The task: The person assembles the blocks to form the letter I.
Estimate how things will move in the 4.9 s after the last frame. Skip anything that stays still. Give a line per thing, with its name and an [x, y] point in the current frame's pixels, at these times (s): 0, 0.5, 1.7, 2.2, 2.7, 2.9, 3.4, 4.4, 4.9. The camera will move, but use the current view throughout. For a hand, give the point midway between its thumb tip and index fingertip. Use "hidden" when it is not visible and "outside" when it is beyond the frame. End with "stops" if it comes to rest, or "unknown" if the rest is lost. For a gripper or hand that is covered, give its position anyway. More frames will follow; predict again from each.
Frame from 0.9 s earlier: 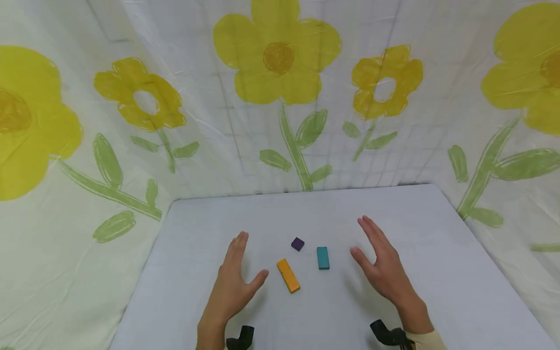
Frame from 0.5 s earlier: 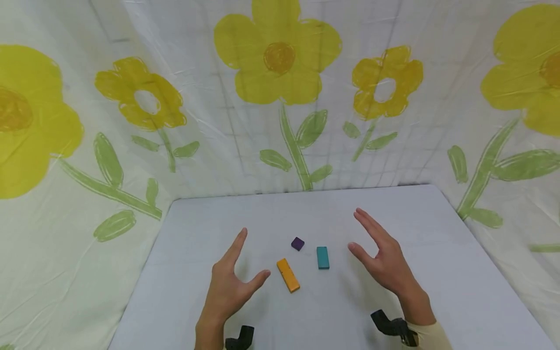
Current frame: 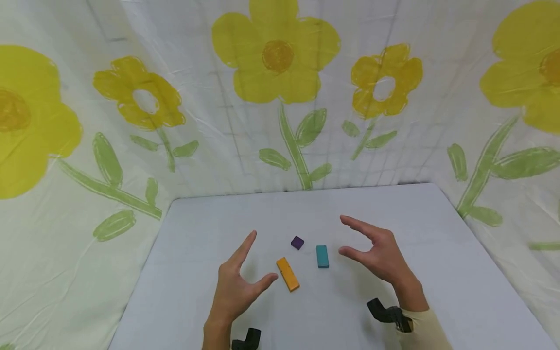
left hand: [263, 254] [272, 262] [281, 272] stops
right hand: [337, 235] [334, 241] [327, 251] [324, 253] stops

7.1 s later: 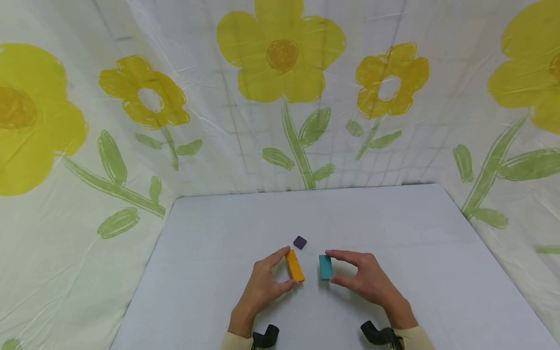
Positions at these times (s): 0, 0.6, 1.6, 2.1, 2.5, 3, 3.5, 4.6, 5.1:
teal block: [326, 267] [323, 274] [316, 293] [313, 299] [310, 305] [307, 308] [307, 306] [306, 303] [305, 300]
right hand: [324, 266] [320, 273] [313, 291] [309, 298] [307, 303] stops

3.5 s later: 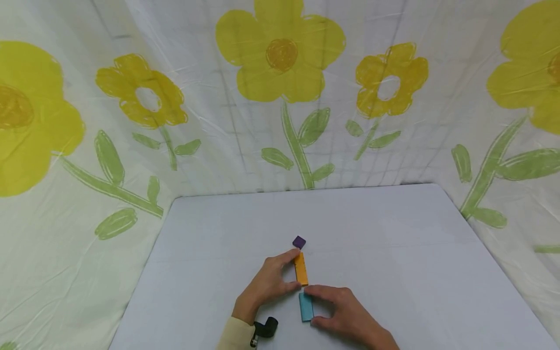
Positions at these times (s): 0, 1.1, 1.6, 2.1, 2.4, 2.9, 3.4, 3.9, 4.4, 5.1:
right hand: [302, 306] [303, 308] [303, 305] [303, 303] [302, 302] [302, 303] [306, 296] [318, 269] [318, 251] [305, 241]

